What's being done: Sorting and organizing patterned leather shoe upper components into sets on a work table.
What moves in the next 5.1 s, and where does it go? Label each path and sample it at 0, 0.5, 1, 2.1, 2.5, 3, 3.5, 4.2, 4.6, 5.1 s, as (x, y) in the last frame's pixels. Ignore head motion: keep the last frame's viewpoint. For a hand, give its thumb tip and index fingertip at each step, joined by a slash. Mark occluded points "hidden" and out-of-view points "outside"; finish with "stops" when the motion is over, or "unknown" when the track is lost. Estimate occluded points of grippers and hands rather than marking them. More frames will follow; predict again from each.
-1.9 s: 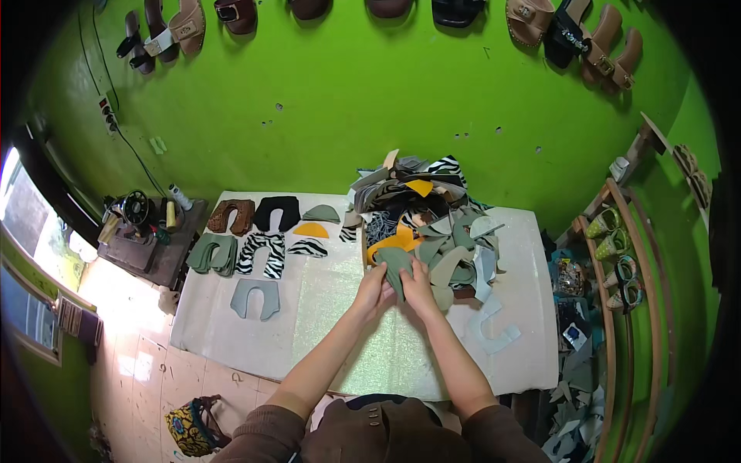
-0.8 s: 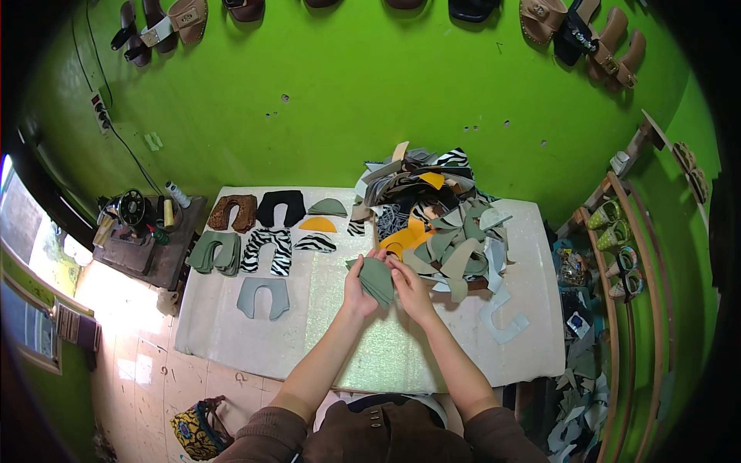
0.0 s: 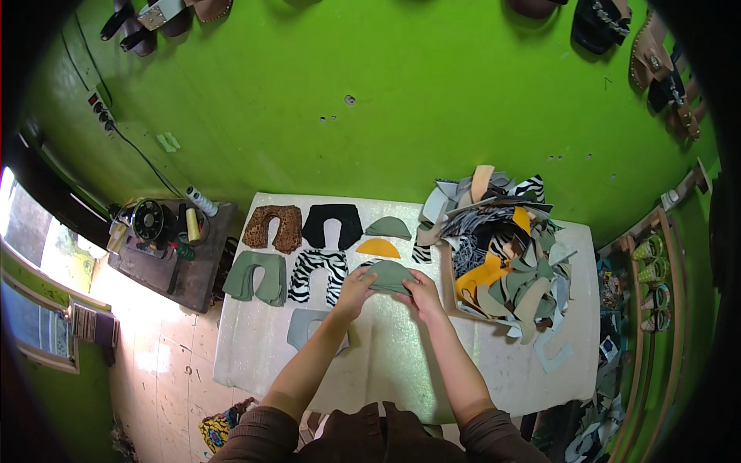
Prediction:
stack of green half-moon leather pieces: (389, 277) (392, 231) stops
bunch of green half-moon leather pieces: hidden hidden hidden hidden hidden (475, 287) (479, 283) (492, 302) (475, 282) (470, 278)
left hand: (374, 274)/(376, 269) (378, 235)/(378, 227) (381, 230)/(383, 214) (410, 316)/(418, 309) (447, 321)/(455, 313) (465, 310)/(465, 306) (459, 307)/(465, 301) (485, 284)/(480, 275) (460, 274)/(458, 270) (452, 276)/(451, 265)
right hand: (402, 279)/(400, 271) (411, 236)/(409, 228) (406, 235)/(409, 223) (423, 319)/(420, 309) (478, 313)/(474, 302) (475, 300)/(482, 289) (479, 295)/(484, 280) (492, 286)/(480, 291) (490, 285)/(487, 282) (522, 259)/(523, 255)

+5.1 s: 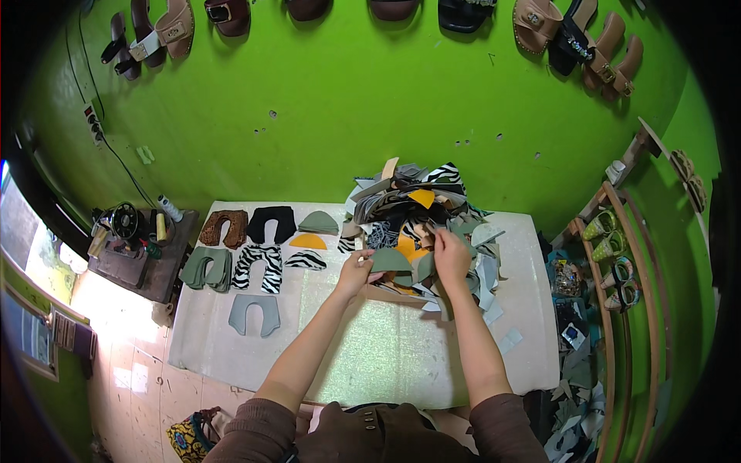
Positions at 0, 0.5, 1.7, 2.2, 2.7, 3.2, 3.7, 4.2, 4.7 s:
bunch of green half-moon leather pieces: (390, 262) (395, 270) (389, 280) (384, 271) (396, 261) (390, 272) (389, 285) (336, 293) (311, 272)
left hand: (371, 259)/(372, 251) (378, 266)/(383, 260) (369, 271)/(382, 275) (365, 270)/(371, 271) (374, 269)/(381, 264) (380, 276)/(384, 270) (376, 281)/(381, 274) (332, 271)/(338, 269) (304, 277)/(307, 274)
right hand: (437, 238)/(438, 234) (411, 258)/(409, 256) (396, 280)/(398, 273) (440, 262)/(445, 253) (423, 252)/(422, 254) (407, 269)/(408, 268) (395, 285)/(397, 275) (339, 296)/(336, 294) (326, 275)/(329, 274)

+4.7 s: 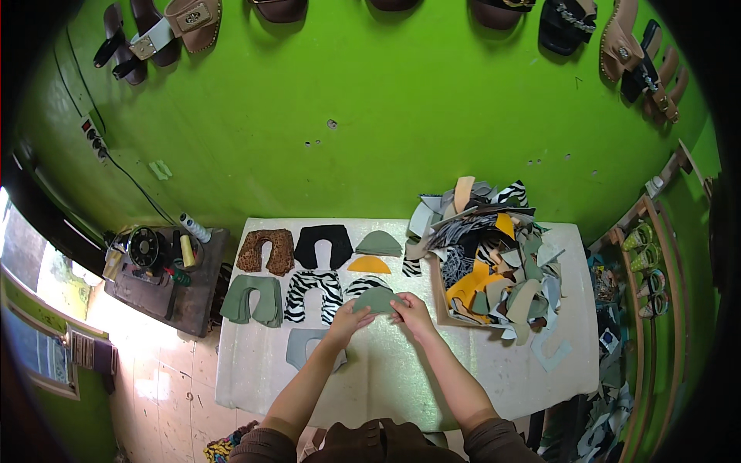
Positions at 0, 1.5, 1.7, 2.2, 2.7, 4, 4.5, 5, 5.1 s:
bunch of green half-moon leather pieces: (376, 301) (377, 241) stops
green U-shaped leather pieces: hidden hidden hidden hidden hidden (499, 299) (502, 297) (464, 296) (463, 299)
left hand: (367, 305)/(368, 301) (363, 291)/(365, 278) (372, 318)/(375, 305) (417, 330)/(419, 316) (451, 331)/(453, 318) (445, 291)/(442, 282) (488, 320)/(486, 303) (450, 299)/(451, 296) (446, 302)/(449, 298)
right hand: (391, 302)/(392, 299) (383, 284)/(383, 277) (389, 313)/(388, 304) (431, 335)/(429, 328) (473, 343)/(472, 335) (505, 291)/(495, 278) (509, 283)/(502, 272) (491, 294)/(487, 289) (487, 297)/(482, 292)

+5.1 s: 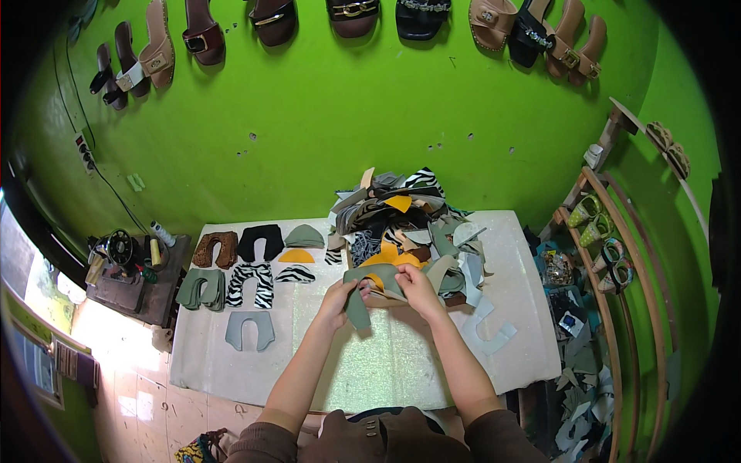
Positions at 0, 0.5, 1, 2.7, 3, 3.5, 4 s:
green U-shaped leather pieces: (373, 278) (369, 284) (361, 300) (354, 290) (356, 287) (373, 281) (394, 275)
left hand: (355, 280)/(361, 278) (352, 283)/(360, 281) (354, 280)/(364, 276) (342, 253)/(362, 260) (343, 259)/(360, 260) (345, 265)/(375, 262) (378, 273)/(376, 257)
right hand: (396, 274)/(392, 271) (401, 278)/(398, 272) (422, 278)/(436, 257) (432, 254)/(433, 252) (411, 226)/(390, 219) (408, 230)/(409, 207) (413, 254)/(422, 220)

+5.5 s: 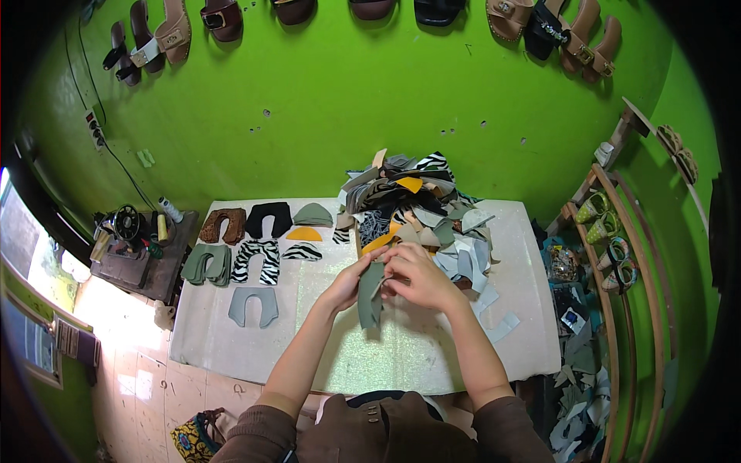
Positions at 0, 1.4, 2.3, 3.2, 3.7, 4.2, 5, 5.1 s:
green U-shaped leather pieces: (372, 292) (194, 294) (179, 266) (171, 258) (167, 261) (169, 258) (178, 259) (184, 257)
left hand: (369, 252)/(386, 247) (231, 281)/(238, 269) (192, 281)/(197, 275) (189, 240)/(198, 239) (187, 247)/(194, 247) (187, 255)/(196, 260) (191, 260)/(199, 264) (195, 262)/(201, 265)
right hand: (391, 283)/(393, 273) (243, 292)/(228, 258) (208, 293)/(215, 268) (213, 279)/(212, 272) (202, 285)/(203, 282) (217, 276)/(212, 267) (220, 272)/(221, 269) (223, 265)/(225, 258)

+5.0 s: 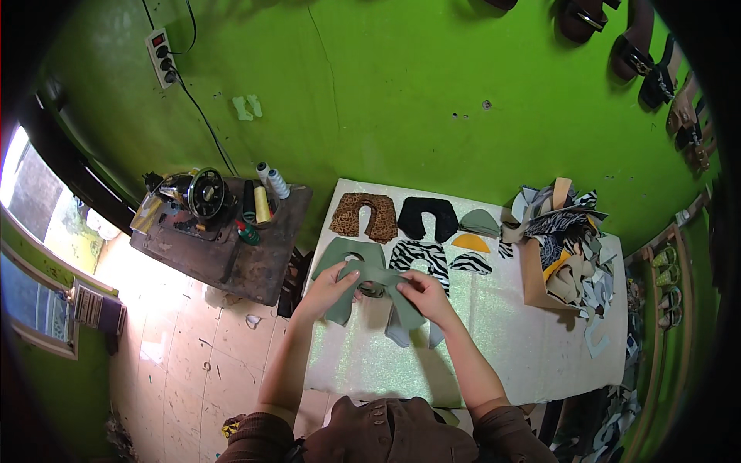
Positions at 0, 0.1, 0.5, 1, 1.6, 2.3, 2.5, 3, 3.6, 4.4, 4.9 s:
green U-shaped leather pieces: (373, 281) (372, 275) (356, 259) (359, 260) (356, 263) (350, 262) (352, 258) (355, 259) (356, 265) stops
green leather cutout with beige backing: hidden hidden hidden hidden hidden hidden hidden hidden hidden (567, 271) (549, 290)
left hand: (356, 269)/(361, 274) (350, 269)/(354, 272) (336, 254)/(328, 253) (340, 260)/(333, 247) (362, 276)/(363, 265) (371, 290)/(367, 278) (366, 277)/(360, 261) (347, 273)/(345, 252) (500, 306)/(497, 283) (560, 275)/(548, 264) (545, 277)/(543, 269)
right hand: (396, 288)/(394, 283) (397, 277)/(397, 268) (376, 253)/(380, 247) (377, 257)/(386, 248) (377, 280)/(378, 271) (373, 305)/(371, 294) (375, 284)/(375, 273) (360, 286)/(363, 262) (518, 305)/(520, 294) (554, 289)/(554, 284) (564, 289)/(568, 282)

